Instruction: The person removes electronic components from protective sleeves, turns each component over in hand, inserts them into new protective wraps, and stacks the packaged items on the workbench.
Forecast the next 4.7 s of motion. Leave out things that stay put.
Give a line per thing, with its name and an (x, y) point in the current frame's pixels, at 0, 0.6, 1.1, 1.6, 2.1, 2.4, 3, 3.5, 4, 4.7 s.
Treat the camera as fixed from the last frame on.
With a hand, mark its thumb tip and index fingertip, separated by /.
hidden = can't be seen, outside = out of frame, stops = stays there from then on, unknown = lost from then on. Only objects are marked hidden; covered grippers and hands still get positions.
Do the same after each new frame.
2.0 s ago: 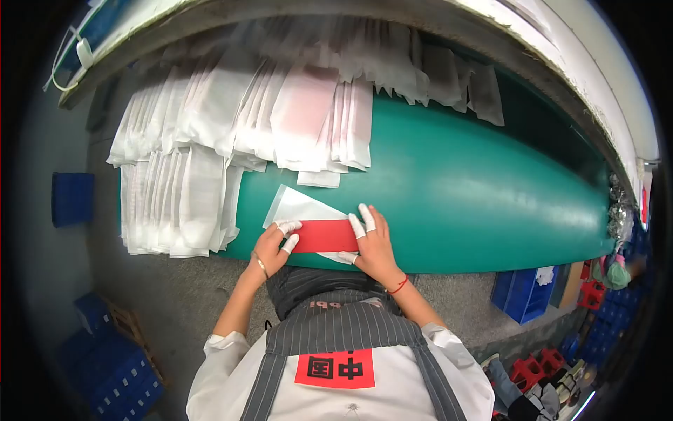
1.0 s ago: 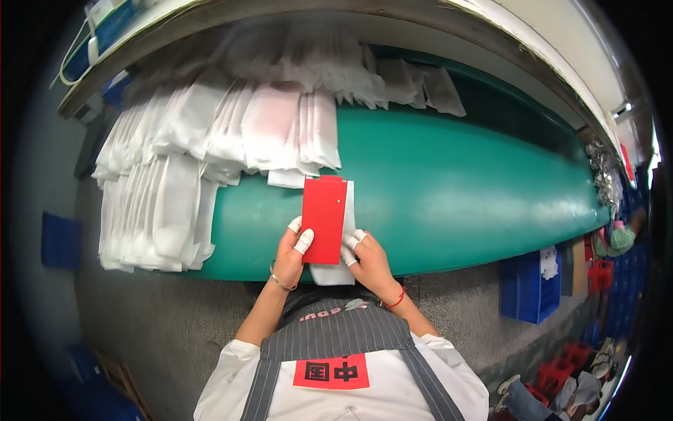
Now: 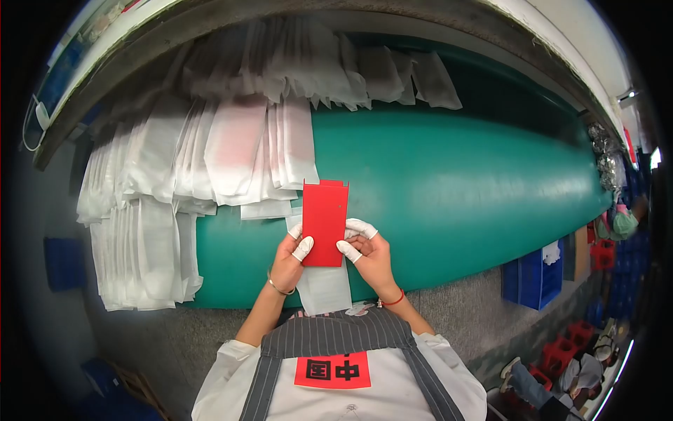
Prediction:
red plastic cover with gray back: (324, 223) (321, 226) (296, 238) (292, 242) (312, 247) (324, 249) (328, 252) (285, 252) hidden (75, 66)
white protective sleeve: (321, 270) (321, 270) (321, 262) (322, 260) (312, 268) (302, 262) (313, 250) (275, 233) hidden (79, 63)
left hand: (311, 239)/(315, 220) (304, 245)/(295, 213) (268, 233)/(311, 229) (262, 241)/(303, 232) (291, 252)/(299, 240) (295, 263)/(281, 252) (306, 261)/(293, 238) (272, 265)/(246, 230) (117, 316)/(81, 295) (215, 277)/(208, 257)
right hand: (340, 245)/(345, 222) (332, 242)/(338, 220) (331, 254)/(337, 232) (331, 254)/(336, 235) (324, 265)/(327, 243) (335, 268)/(339, 247) (340, 275)/(345, 251) (292, 270)/(300, 211) unknown

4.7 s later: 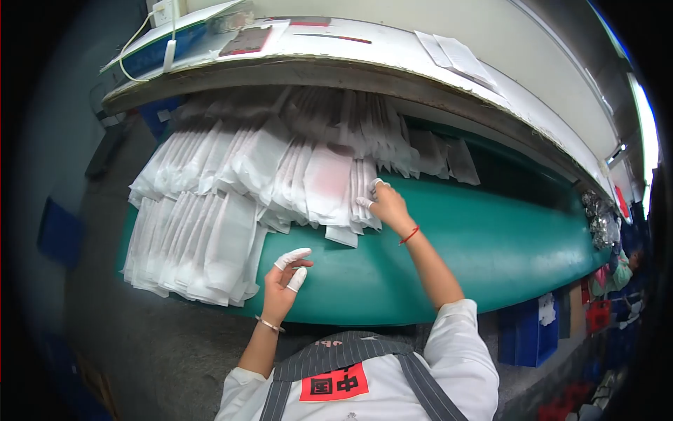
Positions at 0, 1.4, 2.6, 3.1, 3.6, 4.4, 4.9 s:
red plastic cover with gray back: hidden (412, 255) (384, 265) (375, 261) (378, 264) (372, 253) (360, 249)
white protective sleeve: (370, 194) (317, 253) (370, 288) stops
left hand: (306, 272)/(305, 253) (275, 229)/(279, 224) (363, 281)/(361, 267) (352, 270)/(353, 260) (361, 276)/(368, 262) (351, 265)/(366, 263) (321, 255)/(357, 249)
right hand: (363, 197)/(376, 197) (435, 256)/(433, 244) (393, 271)/(385, 267) (388, 273)/(378, 266) (370, 280)/(363, 269) (377, 277)/(372, 262) (367, 290)/(379, 269)

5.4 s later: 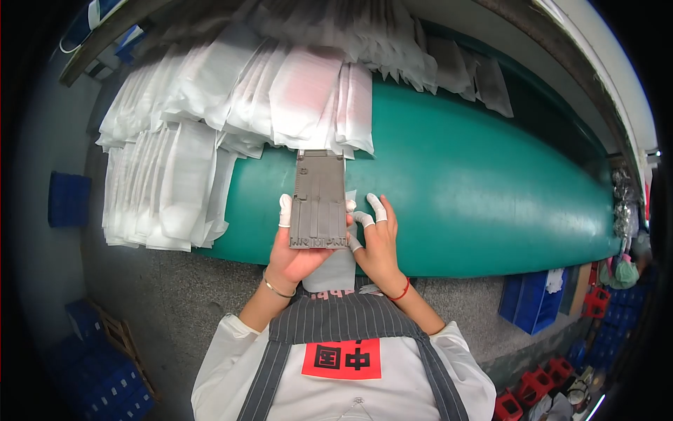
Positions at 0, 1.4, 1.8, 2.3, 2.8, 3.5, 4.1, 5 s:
red plastic cover with gray back: (319, 200) (354, 214) (361, 216) (483, 189) (507, 181) stops
white protective sleeve: (332, 256) (374, 215) (367, 213) (483, 194) (507, 187) stops
red plastic cover with gray back: hidden hidden hidden hidden hidden (375, 160) (421, 213) (365, 202)
white protective sleeve: (360, 109) (360, 109) (360, 109) (360, 109) (360, 109) (362, 165) (302, 211) (342, 257)
left hand: (281, 197)/(332, 189) (334, 225)/(333, 197) (340, 226)/(338, 195) (357, 228)/(351, 189) (347, 224)/(346, 193) (389, 166)/(386, 126) (295, 199)/(289, 180) (349, 215)/(350, 192)
right hand: (352, 236)/(359, 216) (375, 223)/(400, 188) (381, 225)/(407, 188) (493, 191)/(509, 175) (373, 151)/(384, 135) (437, 229)/(417, 193) (458, 198)/(459, 178) (390, 211)/(383, 203)

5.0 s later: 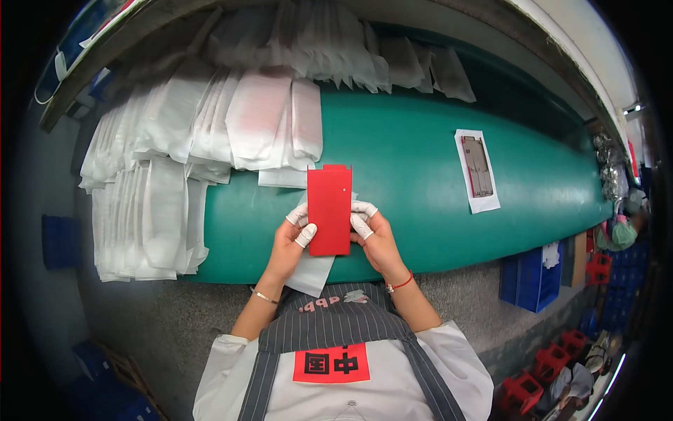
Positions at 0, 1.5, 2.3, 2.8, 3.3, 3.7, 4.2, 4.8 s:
red plastic cover with gray back: (329, 210) (319, 209) (285, 204) (289, 207) (292, 215) (295, 221) (330, 219) (336, 220)
white protective sleeve: (312, 263) (312, 263) (339, 229) (343, 233) (343, 235) (343, 235) (350, 222) (340, 218)
left hand: (314, 225)/(314, 203) (316, 222)/(314, 201) (258, 203)/(310, 190) (259, 205)/(312, 193) (261, 215)/(319, 201) (264, 224)/(320, 207) (312, 225)/(315, 202) (317, 233)/(311, 201)
right hand: (354, 216)/(347, 209) (338, 227)/(334, 205) (353, 223)/(360, 207) (352, 223)/(369, 205) (353, 223)/(366, 214) (354, 223)/(365, 217) (351, 224)/(365, 197) (355, 228)/(368, 197)

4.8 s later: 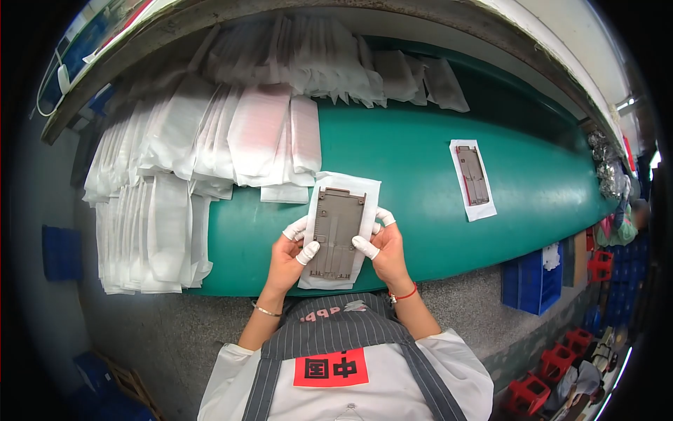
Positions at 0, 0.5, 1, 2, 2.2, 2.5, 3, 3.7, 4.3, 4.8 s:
red plastic cover with gray back: (336, 234) (468, 183) (474, 173) (474, 169) (474, 171) (476, 168) (473, 168) (473, 176) stops
white protective sleeve: (340, 232) (468, 188) (474, 179) (473, 175) (473, 177) stops
red plastic cover with gray back: hidden hidden hidden hidden hidden hidden hidden hidden (273, 186) (350, 210)
white protective sleeve: (258, 132) (258, 132) (258, 132) (258, 132) (258, 132) (258, 132) (258, 132) (256, 135) (276, 193) (275, 222)
left hand: (319, 246)/(311, 216) (331, 247)/(319, 210) (324, 247)/(318, 218) (318, 251)/(313, 223) (317, 249)/(313, 223) (316, 250)/(312, 223) (316, 249)/(312, 223) (302, 240)/(302, 217) (274, 195)/(290, 159) (292, 247)/(270, 197)
right hand: (355, 241)/(366, 210) (479, 176)/(482, 163) (479, 167)/(489, 154) (469, 186)/(496, 167) (468, 187)/(496, 166) (465, 179)/(488, 167) (462, 182)/(491, 167) (264, 168)/(267, 142) (365, 215)/(339, 198) (392, 207)/(390, 183)

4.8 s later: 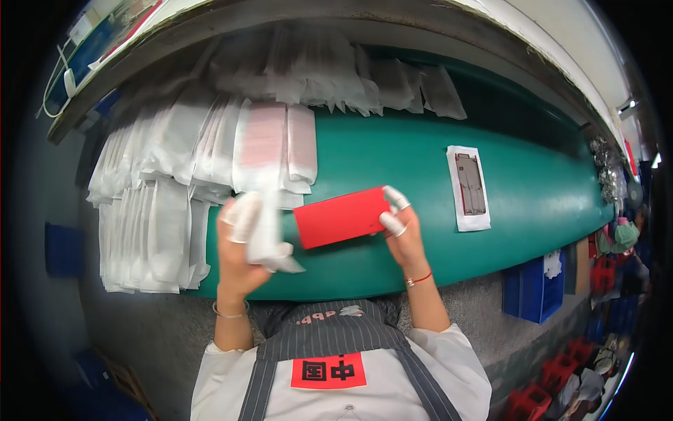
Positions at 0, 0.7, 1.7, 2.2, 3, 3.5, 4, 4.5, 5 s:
red plastic cover with gray back: (342, 217) (328, 234) (325, 222) (325, 219) (285, 226) (285, 227) (288, 233) (297, 239) (316, 235)
white protective sleeve: (265, 226) (303, 260) (303, 260) (303, 260) (321, 278) (339, 226) (338, 227) (330, 231) (330, 232)
left hand: (282, 251)/(261, 203) (310, 243)/(308, 219) (303, 234)/(313, 216) (311, 236)/(306, 213) (252, 223)/(297, 212) (252, 224)/(298, 213) (251, 232)/(304, 222) (258, 238)/(312, 229) (301, 243)/(302, 221)
right hand: (384, 214)/(382, 190) (358, 194)/(343, 193) (331, 247)/(329, 223) (334, 244)/(343, 218) (319, 256)/(322, 232) (353, 228)/(365, 212) (355, 221)/(363, 208) (344, 229)/(354, 209) (334, 243)/(348, 212)

